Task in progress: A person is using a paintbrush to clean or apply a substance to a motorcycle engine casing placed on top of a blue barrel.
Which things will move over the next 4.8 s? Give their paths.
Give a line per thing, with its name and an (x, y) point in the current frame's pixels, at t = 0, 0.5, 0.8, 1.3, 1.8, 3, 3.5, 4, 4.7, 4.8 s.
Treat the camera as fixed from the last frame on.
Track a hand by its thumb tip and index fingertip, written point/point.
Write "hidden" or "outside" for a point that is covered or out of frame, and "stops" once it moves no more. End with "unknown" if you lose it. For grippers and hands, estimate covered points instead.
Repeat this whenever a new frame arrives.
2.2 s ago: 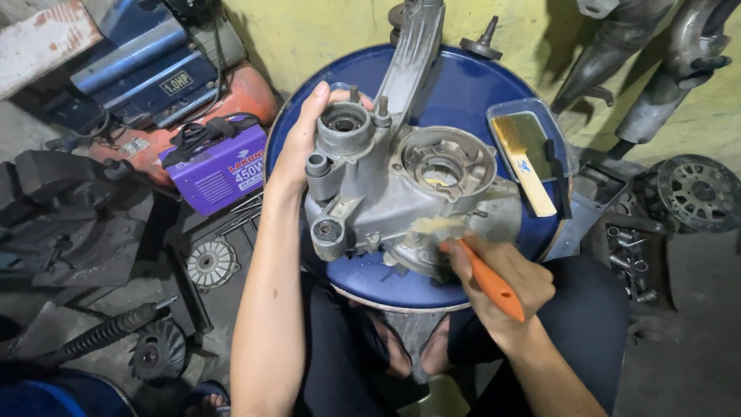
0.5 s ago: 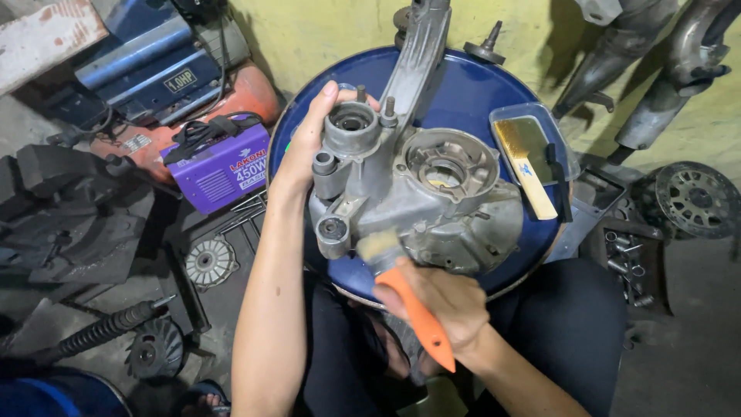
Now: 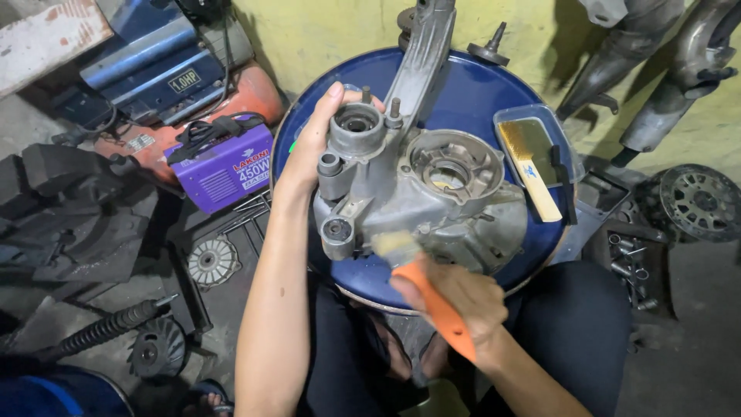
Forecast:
orange-handled paintbrush: (424, 291) (450, 285) (437, 274) (440, 268) (432, 279) (399, 301) (417, 294) stops
right hand: (394, 281)/(420, 256) (423, 266)/(443, 253) (413, 279)/(426, 258) (422, 277)/(418, 259) (418, 283)/(412, 269) (396, 295)/(385, 281) (405, 279)/(400, 275) (408, 279)/(399, 277) (400, 281)/(392, 272) (403, 278)/(393, 271)

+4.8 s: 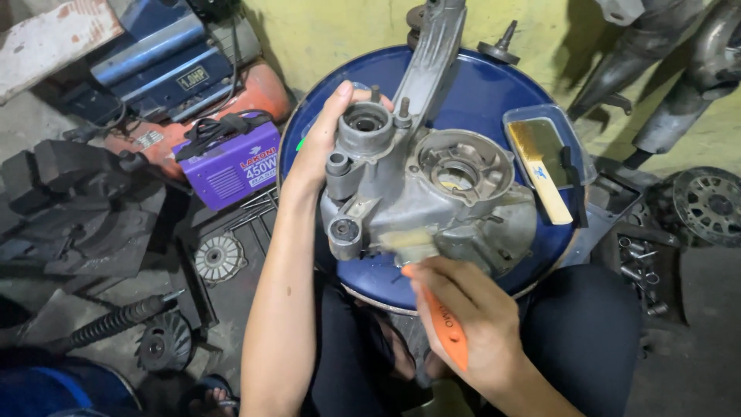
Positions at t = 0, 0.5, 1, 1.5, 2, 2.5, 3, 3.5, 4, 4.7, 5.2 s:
orange-handled paintbrush: (427, 297) (433, 295) (427, 295) (424, 299) (413, 303) (416, 303) (445, 290) (438, 297) (446, 290) (406, 308) (406, 305)
right hand: (412, 282)/(402, 274) (413, 282)/(407, 272) (415, 282)/(409, 272) (413, 285)/(405, 274) (401, 286)/(394, 279) (408, 289)/(401, 281) (428, 277)/(422, 265) (425, 280)/(423, 273) (434, 277)/(430, 266) (394, 304)/(385, 296) (397, 318)/(388, 294)

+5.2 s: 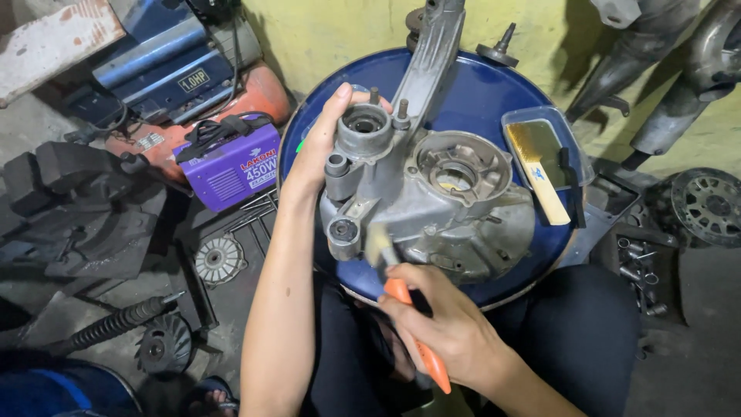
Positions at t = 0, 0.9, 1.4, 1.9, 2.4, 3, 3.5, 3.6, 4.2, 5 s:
orange-handled paintbrush: (404, 305) (419, 284) (419, 285) (422, 282) (418, 286) (413, 300) (415, 298) (413, 299) (425, 293) (467, 279)
right hand: (396, 317)/(386, 294) (416, 277)/(403, 273) (412, 284)/(400, 287) (413, 276)/(401, 280) (412, 280)/(399, 282) (409, 289)/(396, 291) (412, 288)/(398, 288) (411, 291)/(395, 291) (417, 288)/(408, 287) (450, 270)/(446, 268)

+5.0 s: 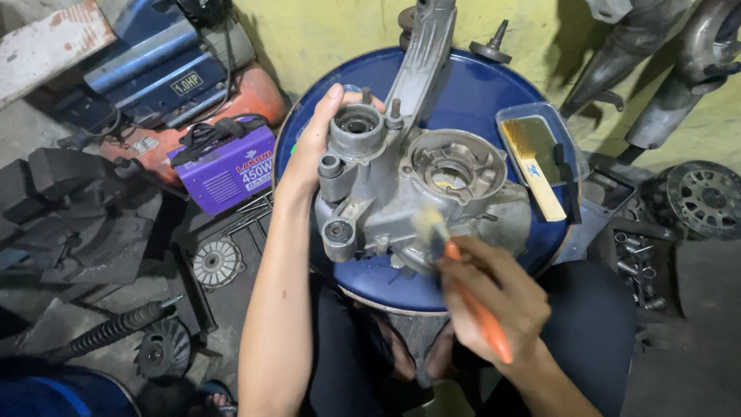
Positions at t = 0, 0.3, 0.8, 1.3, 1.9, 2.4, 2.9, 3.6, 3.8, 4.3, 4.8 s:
orange-handled paintbrush: (462, 278) (412, 298) (469, 274) (433, 289) (409, 298) (443, 284) (474, 272) (479, 270) (460, 278) (483, 268) (425, 295)
right hand: (445, 270)/(441, 268) (407, 292)/(397, 286) (454, 264)/(449, 263) (426, 281)/(418, 275) (405, 293)/(393, 287) (431, 272)/(428, 269) (457, 263)/(451, 262) (462, 260)/(455, 258) (446, 267)/(444, 262) (466, 259)/(461, 257) (419, 286)/(414, 274)

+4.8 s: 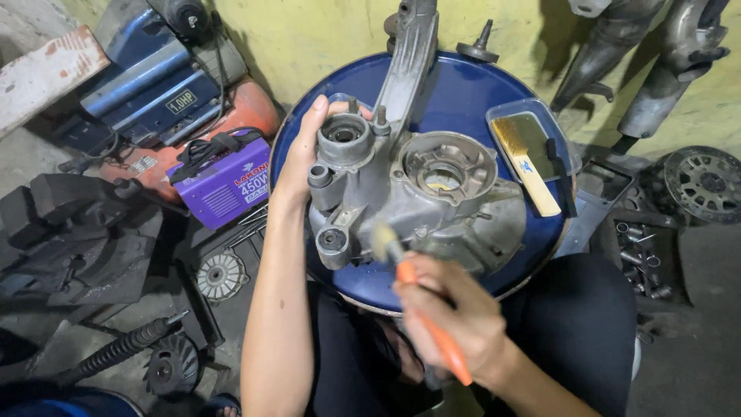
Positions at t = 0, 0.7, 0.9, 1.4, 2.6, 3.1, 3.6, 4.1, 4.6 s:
orange-handled paintbrush: (417, 297) (420, 296) (468, 275) (421, 295) (466, 275) (436, 290) (426, 292) (463, 274) (413, 299)
right hand: (411, 288)/(405, 277) (410, 289)/(405, 283) (451, 265)/(445, 263) (413, 290)/(406, 282) (452, 267)/(451, 260) (426, 287)/(422, 276) (416, 283)/(409, 277) (452, 265)/(445, 262) (413, 291)/(399, 284)

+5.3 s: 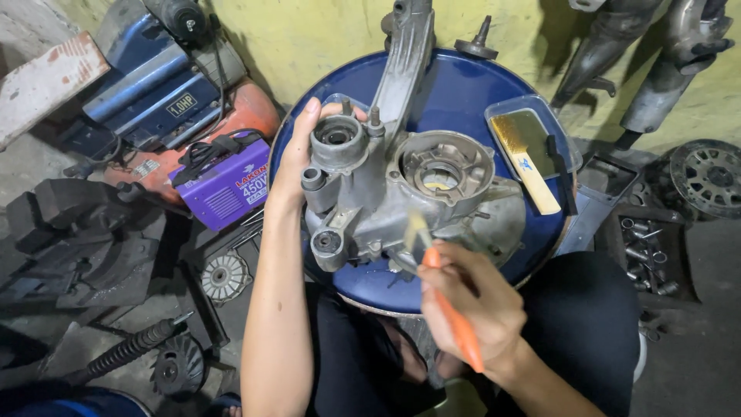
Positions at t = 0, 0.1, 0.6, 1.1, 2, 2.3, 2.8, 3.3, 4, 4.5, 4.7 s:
orange-handled paintbrush: (442, 285) (425, 292) (458, 280) (401, 301) (405, 300) (444, 282) (413, 295) (462, 276) (442, 284) (413, 297) (418, 297)
right hand: (427, 273)/(426, 267) (412, 280)/(407, 277) (445, 267)/(438, 265) (395, 292)/(386, 286) (398, 289)/(389, 283) (431, 272)/(431, 260) (403, 286)/(397, 281) (441, 264)/(440, 262) (427, 273)/(420, 269) (400, 289)/(398, 281) (410, 288)/(402, 283)

